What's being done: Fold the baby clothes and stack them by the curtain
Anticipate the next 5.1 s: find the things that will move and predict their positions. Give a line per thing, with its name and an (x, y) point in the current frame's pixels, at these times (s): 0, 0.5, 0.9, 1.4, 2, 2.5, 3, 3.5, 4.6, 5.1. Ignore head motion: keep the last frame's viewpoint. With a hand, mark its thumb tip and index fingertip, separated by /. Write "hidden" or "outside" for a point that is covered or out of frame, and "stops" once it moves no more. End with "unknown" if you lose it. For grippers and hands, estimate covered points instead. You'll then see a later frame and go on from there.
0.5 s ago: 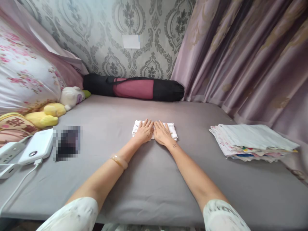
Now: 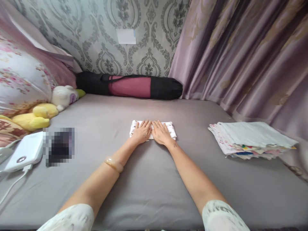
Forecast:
left hand: (151, 128)/(151, 122) (152, 129)/(148, 121) (151, 127)/(147, 120) (147, 127)/(144, 122) (145, 128)/(145, 125) (143, 126)/(144, 124) (141, 125)/(144, 122) (135, 120)/(138, 119) (124, 118)/(127, 117) (126, 118)/(128, 117)
right hand: (153, 130)/(153, 122) (155, 129)/(157, 122) (158, 128)/(161, 120) (160, 127)/(165, 122) (160, 128)/(163, 122) (154, 125)/(157, 119) (149, 127)/(152, 121) (142, 126)/(145, 120) (130, 126)/(133, 120) (131, 127)/(133, 120)

